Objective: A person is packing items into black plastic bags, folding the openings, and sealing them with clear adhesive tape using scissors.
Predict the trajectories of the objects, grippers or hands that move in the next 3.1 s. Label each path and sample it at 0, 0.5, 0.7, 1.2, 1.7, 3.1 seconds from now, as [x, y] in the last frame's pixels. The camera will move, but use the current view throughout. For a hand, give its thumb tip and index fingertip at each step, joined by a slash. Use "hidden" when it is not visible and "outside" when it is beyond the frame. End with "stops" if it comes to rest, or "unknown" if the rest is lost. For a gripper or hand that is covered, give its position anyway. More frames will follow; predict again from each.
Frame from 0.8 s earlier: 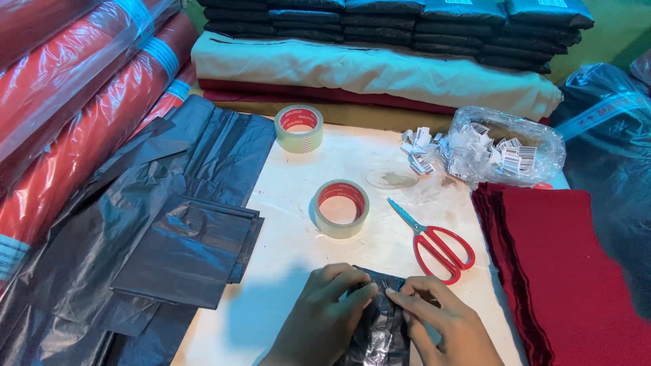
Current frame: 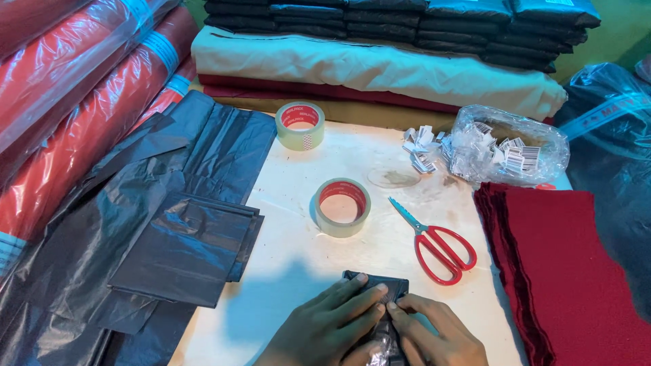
clear tape roll with red core: [342, 207] [342, 207] [342, 207] [342, 207] [378, 245] [377, 249]
left hand: [370, 336]/[381, 310] [379, 344]/[384, 309] [378, 343]/[384, 310] [375, 341]/[382, 316] [380, 337]/[380, 314] [375, 244]/[376, 230]
right hand: [402, 328]/[387, 311] [402, 328]/[394, 312] [406, 326]/[393, 307] [361, 242]/[341, 214] [388, 268]/[381, 262] [389, 275]/[382, 265]

